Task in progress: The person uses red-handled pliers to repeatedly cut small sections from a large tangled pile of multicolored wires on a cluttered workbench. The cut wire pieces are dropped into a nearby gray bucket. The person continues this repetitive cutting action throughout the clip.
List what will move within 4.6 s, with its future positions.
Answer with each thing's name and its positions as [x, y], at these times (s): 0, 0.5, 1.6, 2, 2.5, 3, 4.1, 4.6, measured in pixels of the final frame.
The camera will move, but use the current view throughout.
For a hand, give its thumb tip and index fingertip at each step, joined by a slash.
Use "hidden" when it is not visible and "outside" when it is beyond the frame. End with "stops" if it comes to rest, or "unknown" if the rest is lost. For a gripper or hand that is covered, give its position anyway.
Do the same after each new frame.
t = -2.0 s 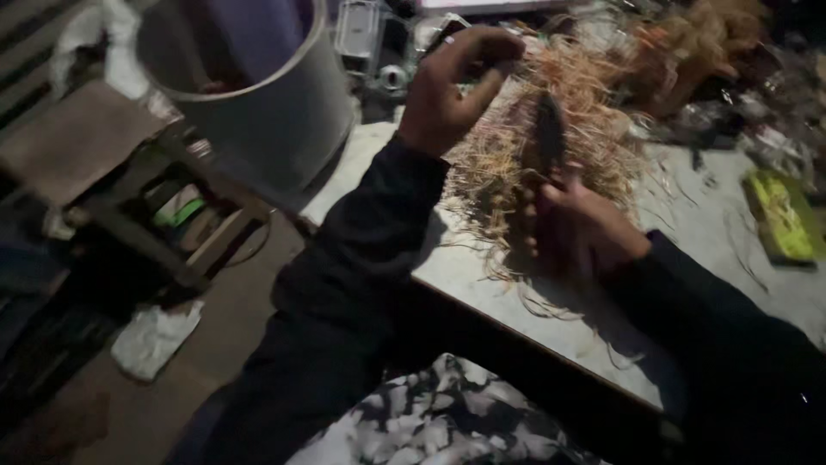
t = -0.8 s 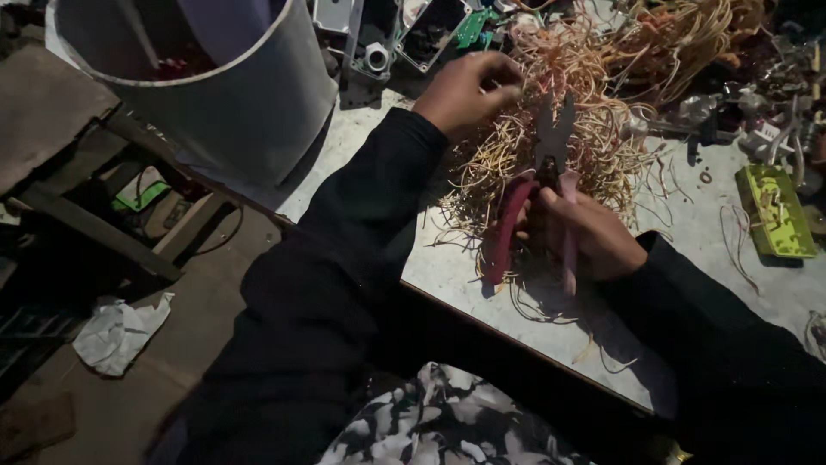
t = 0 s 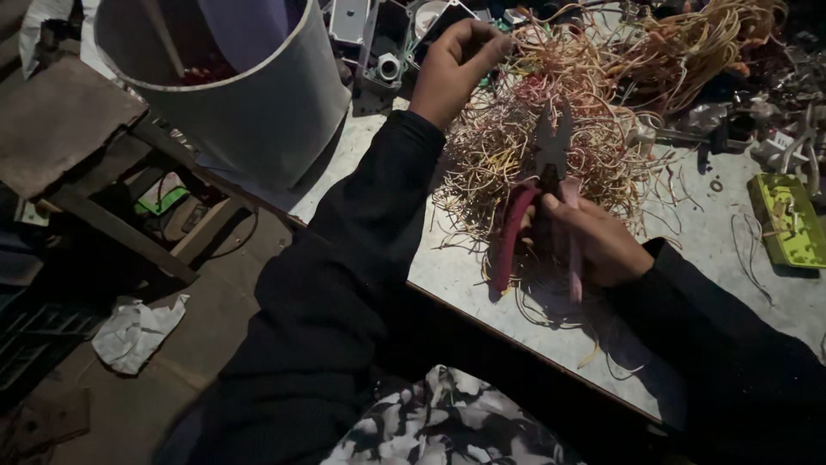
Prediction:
left hand: [502, 46]/[501, 40] [515, 83]/[539, 56] [522, 74]/[535, 72] [531, 80]/[519, 69] [533, 79]/[502, 100] [517, 101]/[494, 74] [543, 78]/[551, 48] [546, 97]/[559, 84]

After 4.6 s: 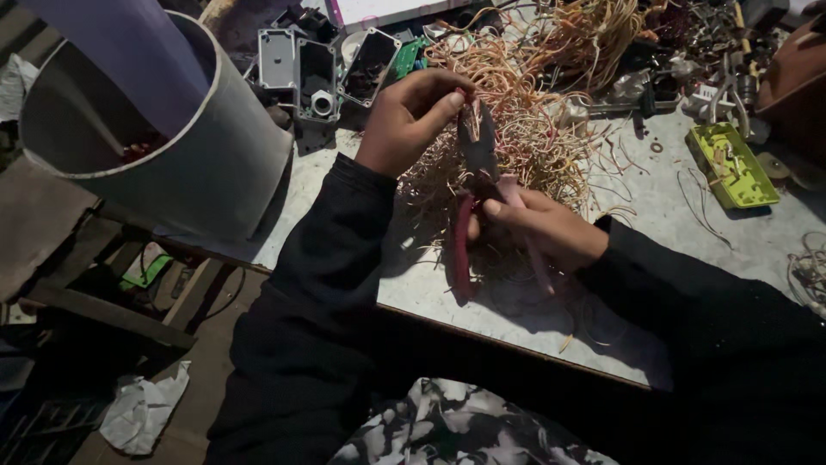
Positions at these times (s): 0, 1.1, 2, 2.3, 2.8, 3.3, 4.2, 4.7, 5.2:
red-handled pliers: [483, 177] [494, 170] [497, 168] [496, 167] [502, 168] [492, 170] [484, 178] stops
left hand: [458, 99]/[468, 85] [472, 129]/[486, 112] [471, 131]/[482, 115] [415, 73]/[422, 64] [468, 110]/[475, 103] [450, 128]/[458, 112] [453, 93]/[457, 72] [438, 71]/[440, 57] [450, 83]/[447, 62]
right hand: [490, 203]/[470, 213] [499, 193]/[481, 189] [496, 199]/[483, 190] [494, 191]/[466, 189] [499, 187]/[467, 181] [492, 188]/[459, 183] [485, 198]/[458, 190] [487, 202]/[459, 192] [484, 204]/[467, 212]

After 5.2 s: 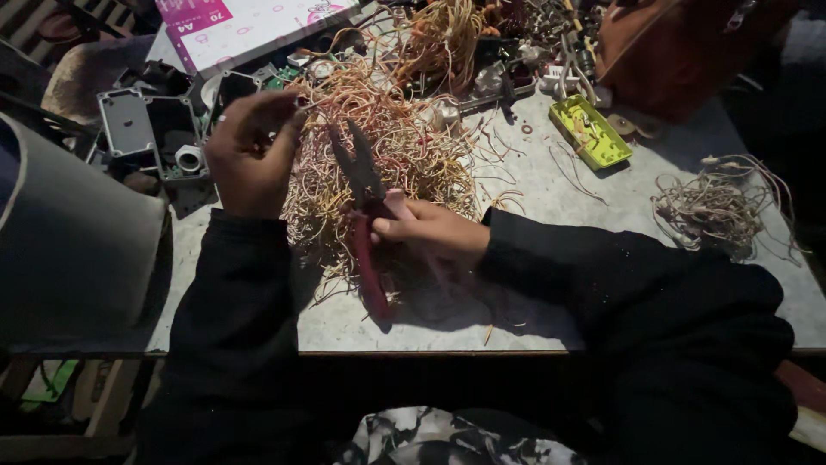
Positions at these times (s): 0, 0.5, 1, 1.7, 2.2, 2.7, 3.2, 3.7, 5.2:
left hand: [300, 115]/[291, 95] [314, 129]/[308, 110] [326, 139]/[323, 123] [345, 156]/[342, 142] [348, 159]/[347, 145] [350, 157]/[348, 144] [332, 140]/[338, 125] [232, 142]/[251, 123] [274, 87]/[270, 45]
right hand: [376, 225]/[364, 235] [377, 227]/[356, 225] [381, 220]/[378, 227] [377, 215]/[353, 219] [381, 219]/[367, 211] [381, 218]/[373, 227] [380, 209]/[354, 211] [378, 201]/[358, 222] [373, 217]/[355, 218]

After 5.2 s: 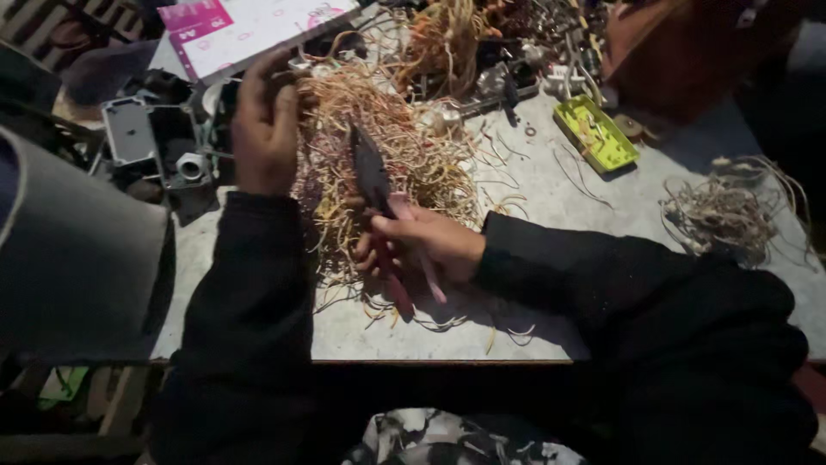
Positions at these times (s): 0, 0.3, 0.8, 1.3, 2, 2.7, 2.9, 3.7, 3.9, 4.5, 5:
tangled pile of multicolored wires: [383, 165] [383, 165] [377, 168] [373, 169] [378, 173] [381, 175] [382, 176] [361, 178] [363, 180] [368, 185] [368, 185]
left hand: [289, 92]/[286, 52] [298, 94]/[295, 63] [311, 104]/[343, 97] [329, 109]/[318, 96] [312, 105]/[295, 95] unknown
right hand: [383, 219]/[366, 219] [380, 220]/[360, 221] [377, 218]/[358, 208] [378, 219]/[360, 210] [369, 239]/[346, 215] [377, 235]/[352, 215] [375, 235]/[351, 215] [378, 234]/[354, 213] [379, 237]/[354, 214] [381, 237]/[359, 215] [385, 234]/[360, 220]

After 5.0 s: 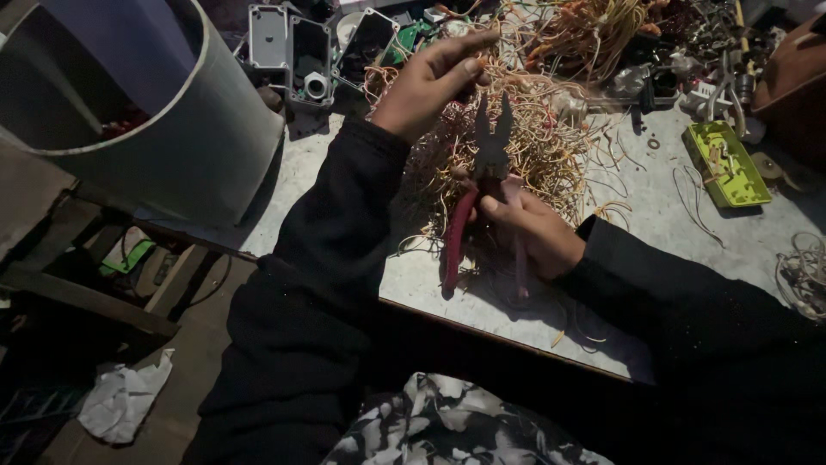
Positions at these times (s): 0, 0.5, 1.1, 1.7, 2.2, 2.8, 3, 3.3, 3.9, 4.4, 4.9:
red-handled pliers: [490, 169] [491, 167] [504, 158] [511, 154] [511, 154] [514, 152] [511, 157] [508, 159] stops
left hand: [477, 68]/[493, 42] [491, 90]/[495, 72] [493, 100]/[508, 88] [494, 99]/[504, 83] [500, 111]/[507, 94] [497, 113]/[503, 100] [493, 109]/[498, 100] [472, 72]/[474, 59] [107, 95]/[89, 72] [447, 74]/[437, 55] unknown
right hand: [488, 202]/[459, 182] [490, 196]/[469, 199] [505, 186]/[480, 181] [514, 180]/[479, 169] [513, 182]/[486, 174] [507, 183]/[495, 181] [499, 184]/[489, 193] [502, 176]/[482, 186] [495, 178]/[455, 181] stops

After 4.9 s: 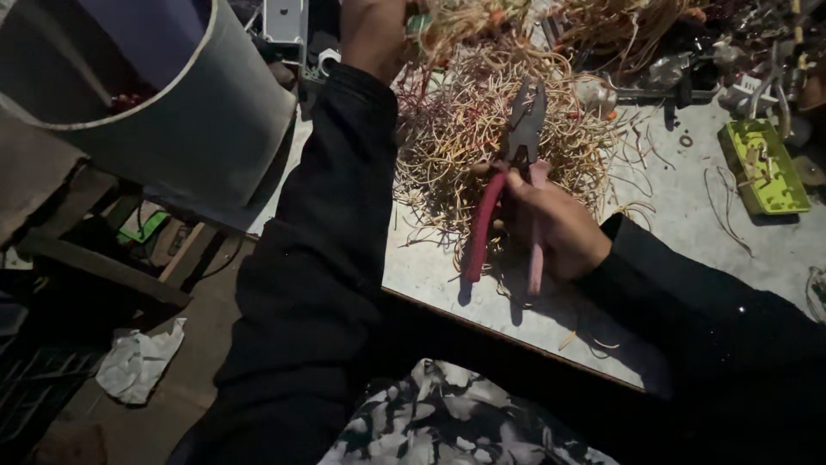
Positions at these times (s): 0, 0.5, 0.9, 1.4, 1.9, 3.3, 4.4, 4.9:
red-handled pliers: [520, 155] [518, 158] [519, 158] [518, 158] [513, 160] [525, 148] [531, 148] [534, 143]
right hand: [514, 175]/[476, 172] [512, 177]/[475, 174] [514, 177]/[482, 172] [510, 177]/[476, 177] [507, 179]/[474, 177] [527, 167]/[487, 166] [522, 181]/[497, 173] [537, 171]/[496, 163]

